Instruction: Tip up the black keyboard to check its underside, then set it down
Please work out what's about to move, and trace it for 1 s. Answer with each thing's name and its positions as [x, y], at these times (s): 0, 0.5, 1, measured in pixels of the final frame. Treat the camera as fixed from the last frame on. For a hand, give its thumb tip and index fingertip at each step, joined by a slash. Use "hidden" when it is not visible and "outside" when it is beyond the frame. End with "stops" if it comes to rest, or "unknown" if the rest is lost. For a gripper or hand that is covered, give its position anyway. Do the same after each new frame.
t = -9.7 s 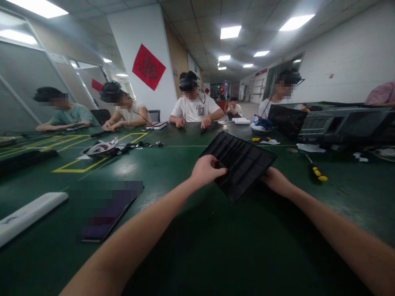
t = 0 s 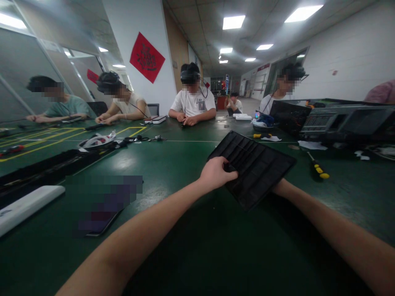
black keyboard: [252, 168] [130, 150] [121, 160]
left hand: [235, 172]/[227, 165] [138, 152]/[125, 156] [125, 163]/[112, 160]

